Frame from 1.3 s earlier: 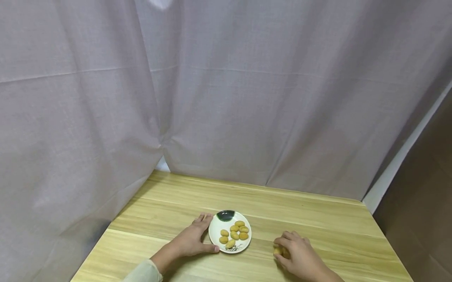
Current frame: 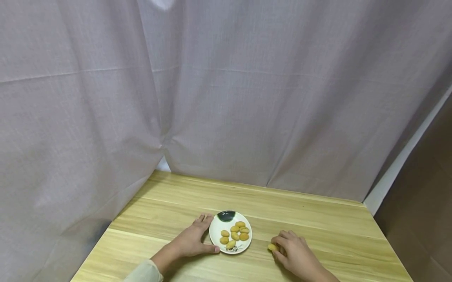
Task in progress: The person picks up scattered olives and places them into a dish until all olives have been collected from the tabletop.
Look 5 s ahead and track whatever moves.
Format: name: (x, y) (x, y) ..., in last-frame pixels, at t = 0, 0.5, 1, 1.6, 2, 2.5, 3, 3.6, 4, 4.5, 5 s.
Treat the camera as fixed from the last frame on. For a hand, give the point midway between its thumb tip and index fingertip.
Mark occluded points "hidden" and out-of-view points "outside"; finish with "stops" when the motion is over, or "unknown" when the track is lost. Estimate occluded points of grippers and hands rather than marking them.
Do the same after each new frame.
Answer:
yellow olive: (272, 248) (263, 243) (255, 239) (242, 230) (234, 228) (228, 227) stops
right hand: (278, 249) (270, 242) (261, 238) (248, 229) (242, 228) (235, 226) (233, 226) (233, 225) (235, 226) (237, 226) (245, 230)

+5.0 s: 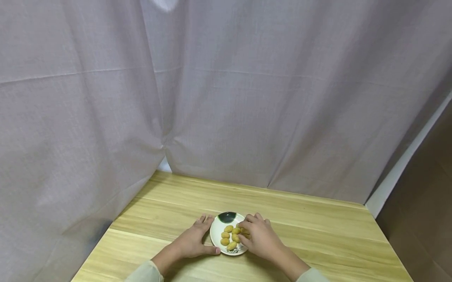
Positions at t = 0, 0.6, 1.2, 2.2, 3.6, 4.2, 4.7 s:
yellow olive: hidden hidden hidden (288, 261) (266, 245) (253, 236) (242, 231)
right hand: (246, 231) (265, 238) (279, 247) (287, 262) (269, 244) (257, 236) (247, 230)

